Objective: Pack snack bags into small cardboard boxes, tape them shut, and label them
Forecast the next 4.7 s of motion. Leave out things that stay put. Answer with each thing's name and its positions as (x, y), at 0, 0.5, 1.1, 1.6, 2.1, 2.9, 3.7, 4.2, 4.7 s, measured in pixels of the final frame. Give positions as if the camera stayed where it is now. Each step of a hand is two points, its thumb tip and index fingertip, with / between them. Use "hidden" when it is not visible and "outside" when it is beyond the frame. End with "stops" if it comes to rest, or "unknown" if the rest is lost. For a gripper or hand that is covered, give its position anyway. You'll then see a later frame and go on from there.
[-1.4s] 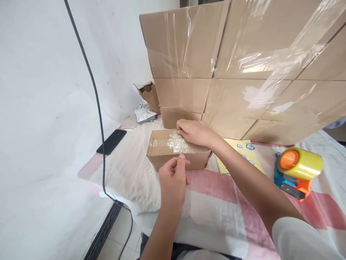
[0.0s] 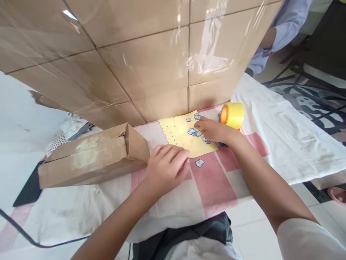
small blue and white sticker: (192, 131) (192, 131) (193, 136) (190, 136) (189, 135) (192, 125) (167, 146) (145, 149) (145, 146)
left hand: (183, 158)/(186, 154) (192, 142)/(194, 138) (193, 142)/(194, 141) (186, 133)/(188, 143) (185, 130)/(187, 140) (192, 138)/(189, 146) (156, 173)/(156, 178) (79, 166)/(71, 156) (79, 170)/(69, 157)
right hand: (204, 131)/(196, 130) (204, 135)/(203, 138) (204, 136)/(205, 139) (193, 131)/(194, 135) (194, 130)/(192, 134) (197, 123)/(198, 124) (170, 145)/(170, 146) (146, 147)/(144, 148) (141, 147)/(144, 136)

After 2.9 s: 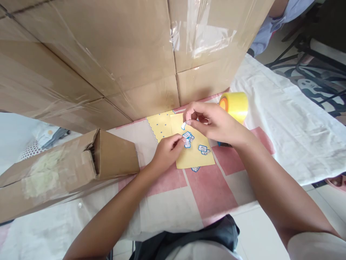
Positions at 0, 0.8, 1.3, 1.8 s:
small cardboard box: (68, 172) (68, 172) (74, 168) (73, 167)
small blue and white sticker: (184, 125) (155, 153) (130, 155) (130, 152)
left hand: (185, 139)/(182, 148) (140, 191)/(142, 196) (41, 191)/(29, 177) (42, 194)/(26, 179)
right hand: (189, 122)/(190, 124) (157, 152)/(157, 154) (129, 155)/(127, 156) (124, 155)/(126, 140)

